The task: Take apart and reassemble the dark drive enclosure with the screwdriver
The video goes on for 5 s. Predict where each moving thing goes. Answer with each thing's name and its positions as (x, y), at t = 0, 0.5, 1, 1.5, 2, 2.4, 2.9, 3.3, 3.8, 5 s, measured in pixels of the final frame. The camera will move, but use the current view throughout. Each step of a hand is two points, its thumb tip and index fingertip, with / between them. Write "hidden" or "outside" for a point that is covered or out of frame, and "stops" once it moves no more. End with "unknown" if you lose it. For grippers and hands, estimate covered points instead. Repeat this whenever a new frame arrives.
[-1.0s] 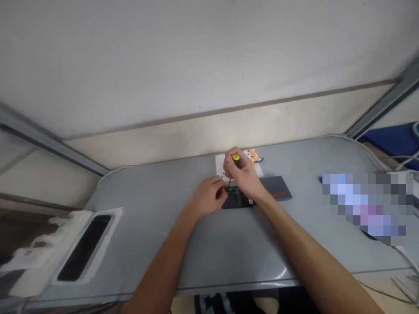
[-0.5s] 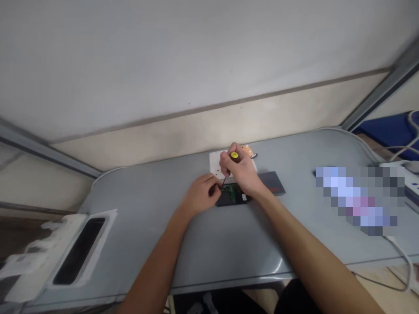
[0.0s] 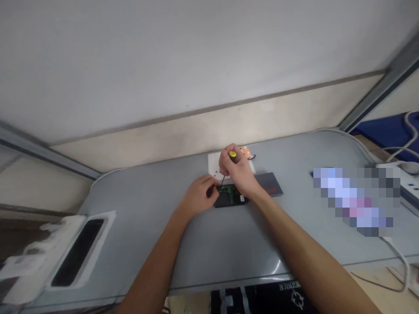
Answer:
yellow and black screwdriver: (228, 167) (228, 168) (231, 166) (227, 171) (233, 167) (232, 167) (258, 156) (274, 185) (262, 195) (245, 165)
dark grey enclosure cover: (267, 185) (267, 185) (267, 185) (267, 185) (267, 185) (267, 185) (267, 185) (267, 186) (253, 194) (238, 190)
left hand: (214, 188)/(220, 188) (214, 188)/(220, 189) (214, 187)/(220, 189) (214, 187)/(220, 189) (215, 187)/(221, 189) (215, 188)/(221, 191) (221, 198)/(220, 176) (229, 211)/(226, 178) (240, 214)/(236, 182) (223, 189)/(229, 189)
right hand: (224, 148)/(227, 156) (222, 150)/(229, 159) (226, 147)/(232, 158) (216, 154)/(227, 162) (232, 144)/(230, 155) (228, 147)/(235, 157) (252, 146)/(248, 138) (276, 194)/(264, 179) (266, 206)/(251, 192) (246, 156)/(243, 163)

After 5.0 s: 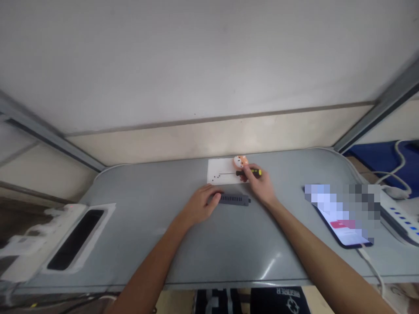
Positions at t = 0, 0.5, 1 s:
left hand: (220, 194)/(225, 195) (220, 189)/(221, 200) (211, 184)/(220, 187)
right hand: (244, 166)/(241, 171) (245, 167)/(242, 172) (255, 164)/(247, 177)

